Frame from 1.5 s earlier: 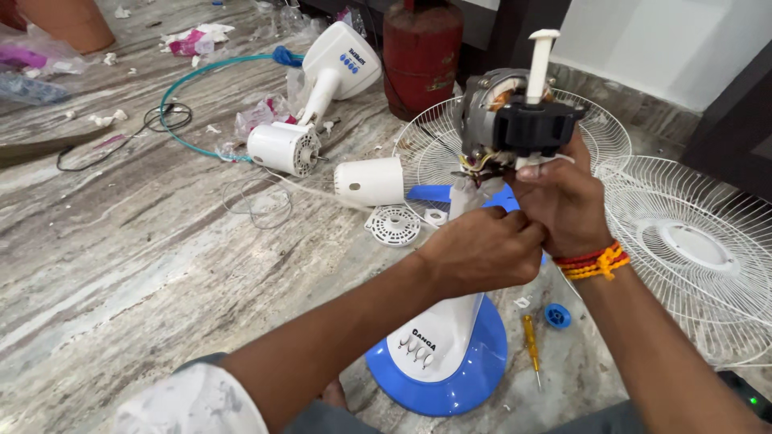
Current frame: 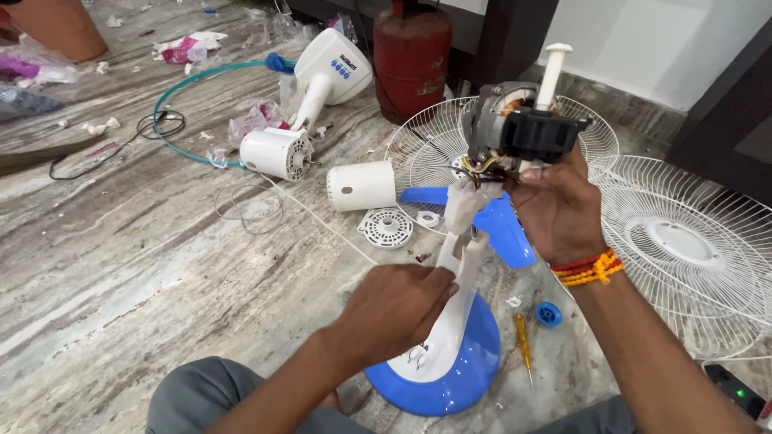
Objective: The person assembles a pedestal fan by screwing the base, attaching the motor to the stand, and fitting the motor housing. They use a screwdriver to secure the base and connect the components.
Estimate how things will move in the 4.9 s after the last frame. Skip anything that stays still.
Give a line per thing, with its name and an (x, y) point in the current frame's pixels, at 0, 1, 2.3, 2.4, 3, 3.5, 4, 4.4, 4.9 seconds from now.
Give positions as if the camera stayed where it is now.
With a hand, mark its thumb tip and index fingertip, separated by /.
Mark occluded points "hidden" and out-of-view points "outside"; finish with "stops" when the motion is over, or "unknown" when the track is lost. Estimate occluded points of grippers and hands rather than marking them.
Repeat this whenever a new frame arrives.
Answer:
grey metal fan motor: (521, 124) (533, 137) (522, 169) (522, 166) (443, 170) (398, 189) (394, 184) (422, 199) (429, 210)
white plastic motor housing: (362, 186) (359, 169) (367, 178) (369, 192) (346, 251) (353, 281) (370, 278) (377, 288) (369, 294)
blue and white Ganga fan base: (434, 344) (412, 273) (424, 305) (424, 309) (413, 325) (410, 340) (421, 342) (438, 343) (436, 344)
left hand: (453, 293)/(438, 291) (364, 217)/(345, 163) (371, 226)/(330, 148) (368, 242)/(327, 163) (336, 281)/(322, 221) (320, 278)/(344, 252) (325, 268)/(354, 268) (351, 291)/(354, 253) (363, 319)/(348, 263)
right hand: (532, 175)/(532, 115) (562, 178)/(544, 124) (580, 221)/(549, 167) (583, 218)/(549, 166) (425, 228)/(476, 128) (376, 243)/(429, 138) (400, 216)/(423, 163) (439, 185)/(480, 182) (444, 183)/(437, 207)

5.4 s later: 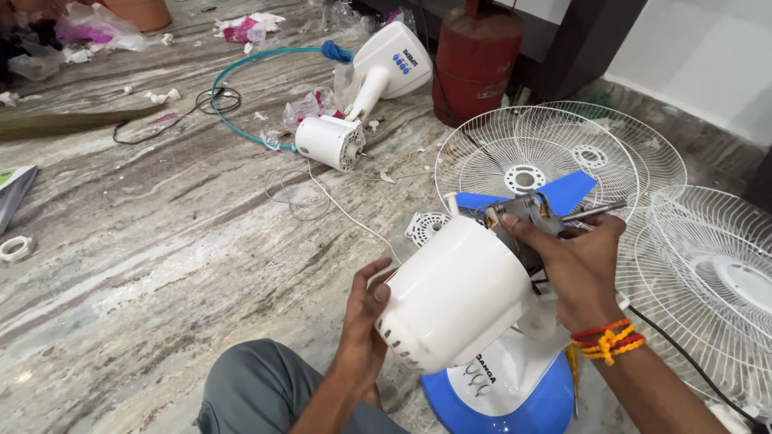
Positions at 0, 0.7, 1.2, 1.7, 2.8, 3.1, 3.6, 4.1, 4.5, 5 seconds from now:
grey metal fan motor: (526, 227) (532, 236) (502, 265) (493, 258) (458, 306) (459, 300) (458, 292) (413, 298) (413, 284) (419, 278)
white plastic motor housing: (455, 295) (456, 288) (410, 277) (437, 286) (408, 310) (409, 307) (423, 306) (413, 301) (406, 296) (410, 295)
blue and white Ganga fan base: (499, 371) (504, 376) (512, 376) (510, 379) (491, 400) (491, 402) (483, 402) (477, 400) stops
left hand: (378, 283)/(389, 267) (414, 299)/(383, 277) (358, 248)/(380, 248) (376, 279)/(409, 270) (365, 301)/(401, 273) (367, 300)/(408, 276) (385, 301)/(423, 283) (376, 306)/(412, 283) (369, 300)/(405, 275) (371, 303)/(404, 278)
right hand: (514, 221)/(564, 212) (516, 234)/(579, 220) (503, 269)/(549, 228) (471, 275)/(541, 237) (430, 340)/(474, 276) (431, 331)/(478, 269) (439, 313)/(479, 273) (475, 314)/(483, 277) (476, 348)/(479, 309) (474, 323)/(484, 318)

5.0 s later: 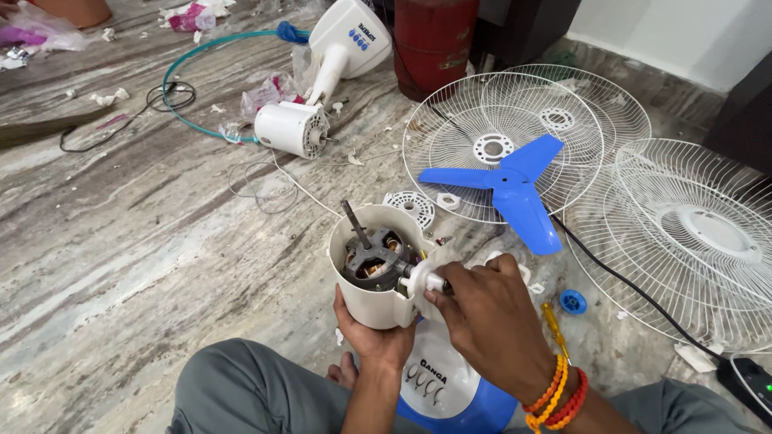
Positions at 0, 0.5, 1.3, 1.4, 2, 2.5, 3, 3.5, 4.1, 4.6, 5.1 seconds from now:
grey metal fan motor: (379, 257) (385, 249) (361, 288) (368, 281) (384, 242) (460, 213) (505, 176) (578, 173) (568, 182) (519, 191) (512, 199)
white plastic motor housing: (376, 275) (385, 278) (364, 287) (368, 278) (377, 238) (445, 195) (503, 143) (597, 136) (598, 147) (583, 149) (582, 147)
blue and white Ganga fan base: (444, 376) (450, 379) (428, 375) (434, 377) (442, 375) (450, 370) (454, 371) (464, 374) (461, 374) (457, 370) (461, 366)
left hand: (337, 288)/(370, 258) (344, 290)/(376, 262) (294, 277)/(334, 248) (295, 279)/(334, 246) (301, 233)/(347, 202) (364, 147)/(413, 137) (418, 76)/(473, 82) (492, 140)/(535, 147) (493, 144)/(546, 153) (476, 151)/(532, 153) (467, 151)/(529, 160)
right hand: (431, 296)/(441, 290) (427, 281)/(439, 271) (442, 352)/(453, 322) (447, 349)/(456, 319) (432, 286)/(440, 229) (491, 244)/(469, 199) (521, 203)/(510, 159) (577, 213)/(604, 156) (566, 224)/(627, 169) (553, 266)/(639, 190) (563, 255)/outside

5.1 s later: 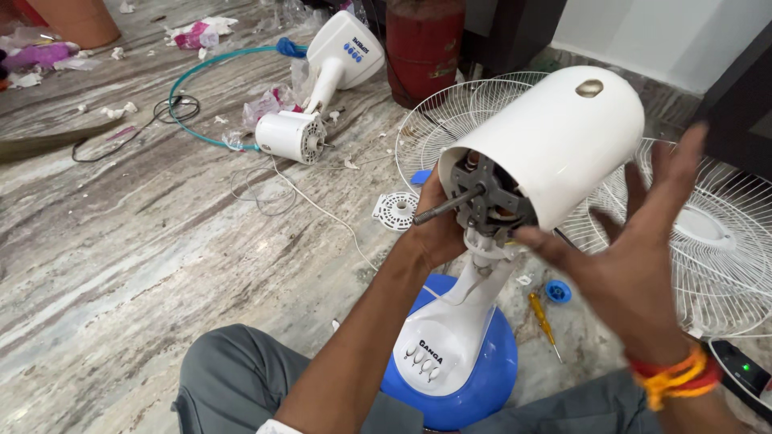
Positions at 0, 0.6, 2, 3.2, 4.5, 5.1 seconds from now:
grey metal fan motor: (490, 195) (486, 207) (492, 193) (493, 183) (522, 175) (542, 204)
white plastic motor housing: (549, 147) (540, 154) (538, 146) (534, 166) (538, 172) (540, 214)
blue and white Ganga fan base: (445, 350) (455, 349) (456, 339) (436, 323) (444, 310) (443, 311)
left hand: (448, 153)/(504, 160) (445, 162)/(489, 166) (532, 235)/(475, 176) (491, 220)/(483, 189) (490, 214)/(496, 198) (517, 214)/(497, 236)
right hand: (530, 240)/(696, 136) (548, 205)/(583, 99) (534, 215)/(578, 84) (581, 200)/(616, 131) (550, 203)/(598, 150) (590, 224)/(548, 224)

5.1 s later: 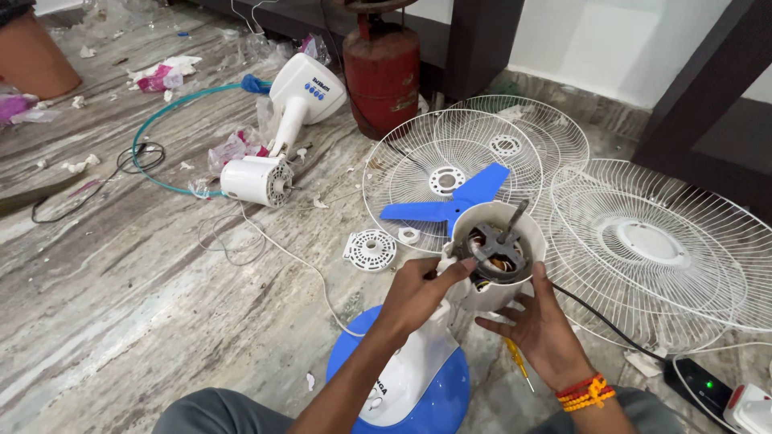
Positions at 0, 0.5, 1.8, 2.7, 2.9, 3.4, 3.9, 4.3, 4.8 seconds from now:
grey metal fan motor: (496, 250) (489, 260) (487, 262) (444, 209) (438, 201) (410, 176) (398, 173) (383, 169) (377, 170)
white plastic motor housing: (495, 259) (491, 274) (488, 275) (446, 222) (439, 215) (410, 195) (398, 193) (386, 190) (378, 189)
blue and white Ganga fan base: (405, 371) (403, 375) (409, 379) (412, 332) (406, 329) (388, 315) (380, 313) (376, 305) (370, 302)
blue three-blade fan propeller: (456, 210) (456, 210) (456, 210) (456, 210) (456, 210) (462, 212) (453, 182) (453, 195) (453, 195)
white wire rear fan grille: (446, 181) (446, 181) (446, 181) (446, 181) (446, 181) (446, 181) (446, 181) (512, 141) (480, 142)
left hand: (469, 265)/(455, 284) (468, 271)/(449, 280) (461, 269)/(437, 272) (413, 211)/(406, 219) (405, 200)/(397, 214) (382, 173)/(373, 189) (371, 166)/(358, 171) (356, 166)/(345, 168) (351, 165)/(339, 167)
right hand: (542, 269)/(507, 264) (534, 279)/(492, 280) (589, 352)/(587, 339) (467, 301)/(470, 271) (485, 309)/(478, 301) (490, 272)/(485, 271) (467, 241)/(464, 248) (475, 246)/(474, 252) (477, 240)/(476, 222)

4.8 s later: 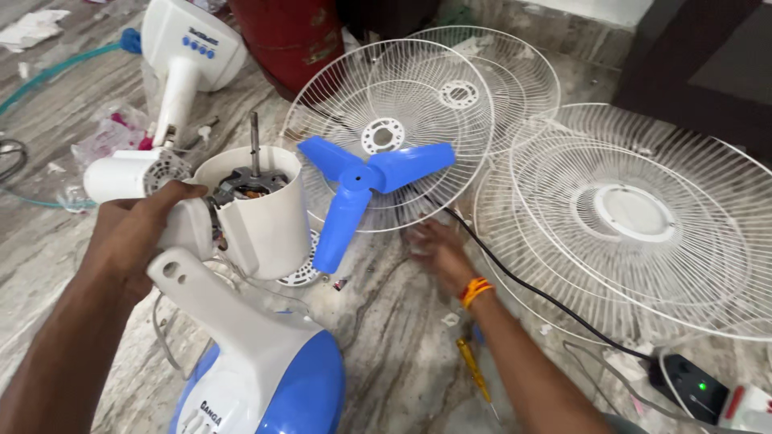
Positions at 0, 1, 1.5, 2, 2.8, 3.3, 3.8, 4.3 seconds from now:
grey metal fan motor: (250, 186) (274, 199) (285, 214) (275, 213) (259, 205) (259, 202) (249, 201) (257, 204)
white plastic motor housing: (257, 213) (277, 226) (286, 239) (277, 240) (263, 238) (264, 231) (257, 232) (265, 234)
blue and white Ganga fan base: (256, 386) (258, 408) (254, 425) (254, 431) outside (246, 421) stops
round blue blade cap: (478, 334) (476, 342) (482, 327) (513, 303) (500, 320) stops
yellow screwdriver: (475, 374) (467, 347) (481, 370) (494, 346) stops
white wire rear fan grille: (382, 136) (401, 144) stops
left hand: (197, 191)/(189, 191) (221, 206)/(215, 210) (235, 222)/(225, 234) (221, 223)/(216, 229) (208, 211)/(194, 221) (206, 209)/(206, 216) (198, 208)/(193, 203) (206, 214)/(200, 230)
right hand: (424, 238)/(423, 212) (473, 360)/(478, 335) (477, 335)/(478, 311) (522, 313)/(526, 294) (457, 392)/(454, 388) (446, 291)/(443, 276) (363, 284)/(369, 294) outside/(311, 423)

